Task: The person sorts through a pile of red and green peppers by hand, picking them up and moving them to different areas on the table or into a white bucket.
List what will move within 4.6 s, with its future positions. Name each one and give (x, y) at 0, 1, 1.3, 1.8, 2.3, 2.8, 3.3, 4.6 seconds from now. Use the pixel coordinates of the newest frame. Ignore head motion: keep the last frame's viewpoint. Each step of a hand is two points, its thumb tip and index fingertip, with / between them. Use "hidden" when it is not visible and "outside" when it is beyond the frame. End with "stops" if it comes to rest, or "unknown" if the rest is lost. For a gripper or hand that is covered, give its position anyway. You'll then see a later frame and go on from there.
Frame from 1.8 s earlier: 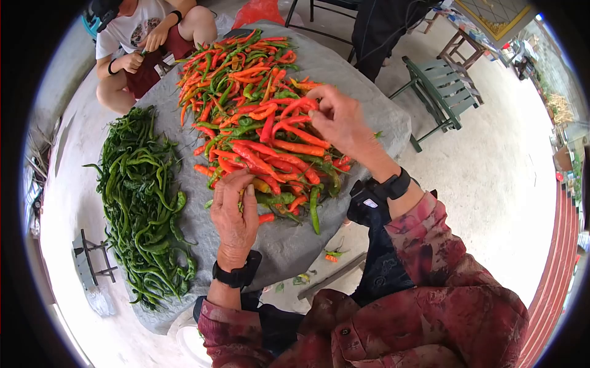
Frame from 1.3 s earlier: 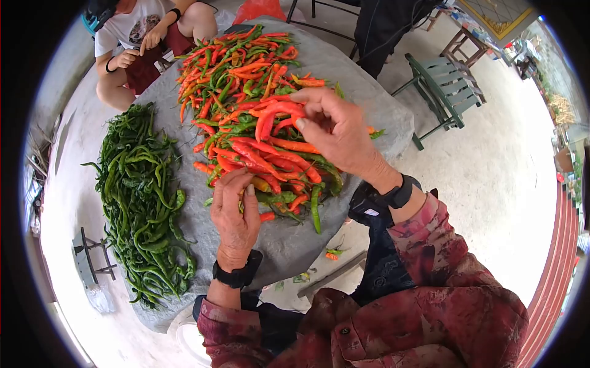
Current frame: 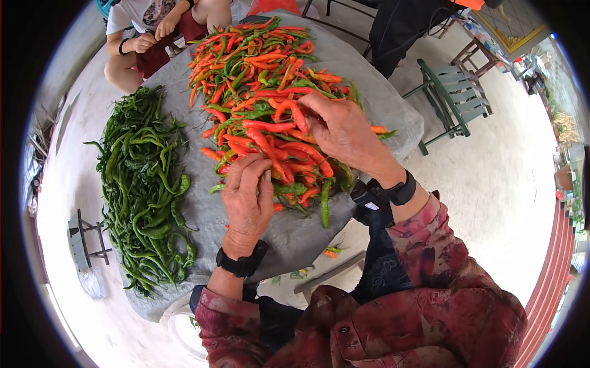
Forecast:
glossy crimson pepper: (293, 109) (276, 121) (270, 134) stops
long orange-red pepper: hidden hidden (323, 123) (324, 117) (301, 121) (243, 163) (262, 132) (261, 116)
left hand: (262, 171)/(266, 162) (261, 172)/(264, 163) (260, 172)/(263, 162) (263, 175)/(266, 166) (259, 175)/(257, 162) (247, 167)/(238, 155) (238, 164)/(231, 147) (259, 171)/(261, 160)
right hand: (308, 119)/(304, 108) (298, 120)/(293, 114) (324, 90)/(328, 84) (325, 130)/(333, 121) (302, 112)/(285, 81) (263, 163)/(255, 143) (292, 140)/(282, 118) (331, 117)/(335, 107)

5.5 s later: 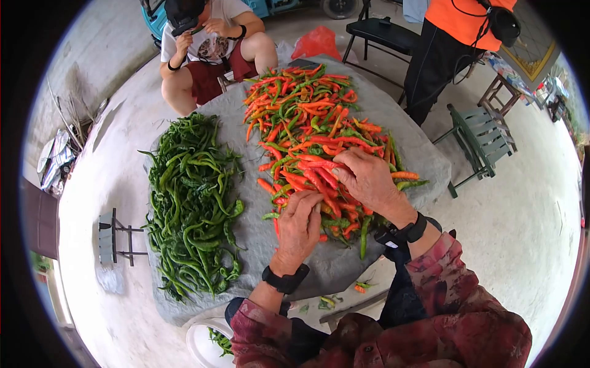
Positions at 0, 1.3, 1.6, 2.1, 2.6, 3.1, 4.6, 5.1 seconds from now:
slender red pepper: (322, 165) (330, 173) (330, 173) (330, 173) (330, 173) (330, 173) (330, 173) hidden
thick orange pepper: (404, 175) (374, 147) (349, 149) (348, 171) (348, 171) (348, 171) (348, 171) hidden
tapered orange pepper: hidden hidden hidden (360, 151) (365, 145) (330, 160) stops
long light green pepper: hidden hidden hidden hidden hidden hidden (335, 147) (338, 169)
right hand: (335, 171)/(339, 160) (378, 145)/(382, 140) (361, 144)/(367, 138) (368, 160)/(370, 154) (369, 147)/(373, 147) (363, 151)/(364, 149) (366, 157)/(367, 152) (382, 155)/(383, 150)

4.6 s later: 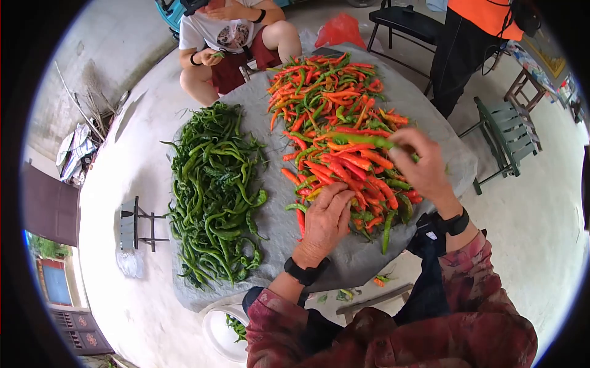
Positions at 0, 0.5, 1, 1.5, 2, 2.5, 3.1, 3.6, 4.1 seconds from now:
long light green pepper: (360, 139) (363, 161) (336, 161) (343, 156) stops
long pointed orange pepper: hidden hidden (429, 169) (429, 169) (425, 163) (413, 149) (376, 123) (363, 138) (372, 148)
left hand: (346, 202)/(352, 193) (348, 204)/(354, 193) (350, 203)/(349, 182) (349, 201)/(351, 182) stops
right hand: (392, 151)/(393, 145) (408, 149)/(409, 144) (359, 174)/(359, 153) (413, 143)/(414, 140) (429, 153)/(428, 147) (426, 158)/(426, 149) (385, 138)/(383, 123) (372, 144)/(369, 132) (403, 143)/(402, 136)

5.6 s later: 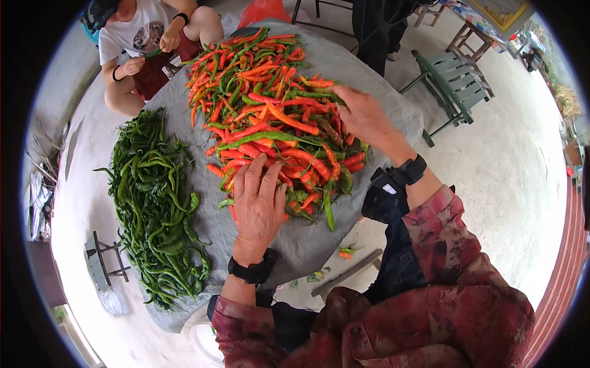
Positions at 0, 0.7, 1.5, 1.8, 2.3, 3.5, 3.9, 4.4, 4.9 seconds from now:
brownish orange-green pepper: hidden hidden hidden hidden hidden (333, 128) (331, 104) (316, 90) (309, 97)
right hand: (341, 105)/(333, 90) (310, 102)/(318, 105) (330, 190)/(325, 184) (351, 174)/(347, 171) (342, 136)/(340, 119) (335, 134)/(341, 128) (332, 103)/(338, 100) (332, 92)/(334, 86) (310, 103)/(309, 91)

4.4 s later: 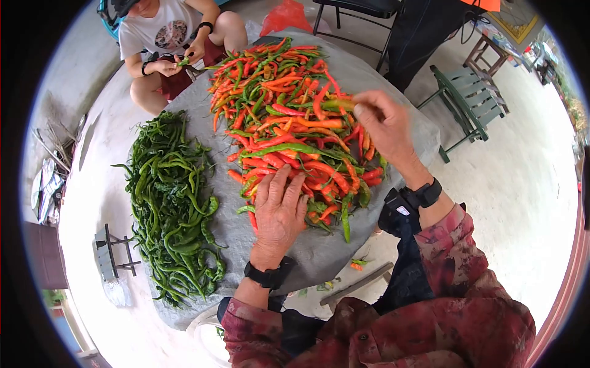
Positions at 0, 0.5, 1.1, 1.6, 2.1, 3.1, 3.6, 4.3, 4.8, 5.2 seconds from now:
brownish orange-green pepper: (339, 105) (333, 113) (302, 130) (314, 132) (314, 132) (314, 132) (314, 132) hidden hidden hidden
green pepper: hidden hidden hidden hidden hidden (363, 116) (352, 99) (265, 102) hidden hidden
handful of red and orange peppers: hidden hidden hidden hidden hidden hidden (329, 173) (281, 139) (261, 129) (261, 129)
handful of red peppers: hidden hidden hidden hidden hidden hidden hidden hidden (321, 153) (298, 135)
left hand: (299, 198)/(301, 175) (300, 198)/(301, 175) (301, 198)/(301, 174) (299, 199)/(301, 175) (299, 199)/(301, 176) (299, 197)/(301, 175) (298, 198)/(300, 175) (278, 195)/(284, 186) (278, 192)/(273, 176) (277, 194)/(273, 176)
right hand: (355, 109)/(357, 103) (334, 119)/(334, 107) (311, 133)/(313, 125) (361, 126)/(361, 117) (372, 128)/(370, 116) (358, 128)/(365, 103) (340, 112)/(340, 86) (295, 120)/(280, 107) (352, 112)/(339, 103) (296, 158)/(271, 149)

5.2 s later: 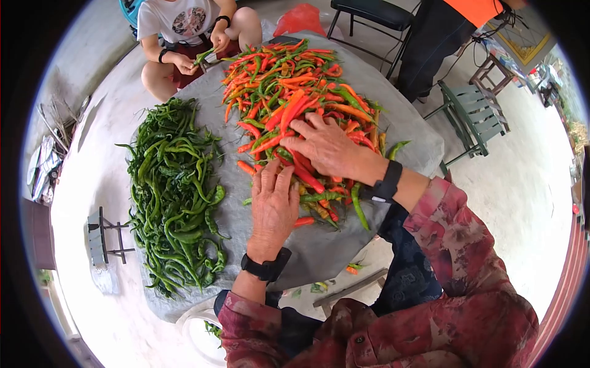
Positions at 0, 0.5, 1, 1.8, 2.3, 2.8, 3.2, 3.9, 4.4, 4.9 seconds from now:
handful of red peppers: (314, 132) (311, 81) (305, 88) (297, 85) stops
bunch of orange peppers: hidden (334, 142) (352, 152) (336, 149) (336, 149) (340, 177) hidden hidden hidden hidden
yellow-green pepper: hidden hidden hidden hidden hidden (291, 169) (311, 173) (297, 213) (311, 226) (311, 226)
short red pepper: hidden hidden hidden hidden hidden hidden hidden (278, 201) (303, 199) (295, 193)
left hand: (290, 186)/(289, 168) (292, 194)/(290, 172) (296, 195)/(293, 174) (296, 199)/(294, 173) (294, 199)/(293, 172) (295, 200)/(273, 167) (302, 194)/(296, 165) (287, 211)/(276, 185) (297, 216)/(288, 194) (295, 217)/(297, 201)
right hand: (310, 154)/(287, 143) (331, 110)/(315, 104) (381, 134)/(371, 125) (312, 105)/(295, 94) (344, 90)/(336, 83) (343, 138)/(337, 135) (325, 175)/(308, 152) (319, 217)/(309, 209) (334, 153)/(332, 146) (316, 163)/(317, 156)

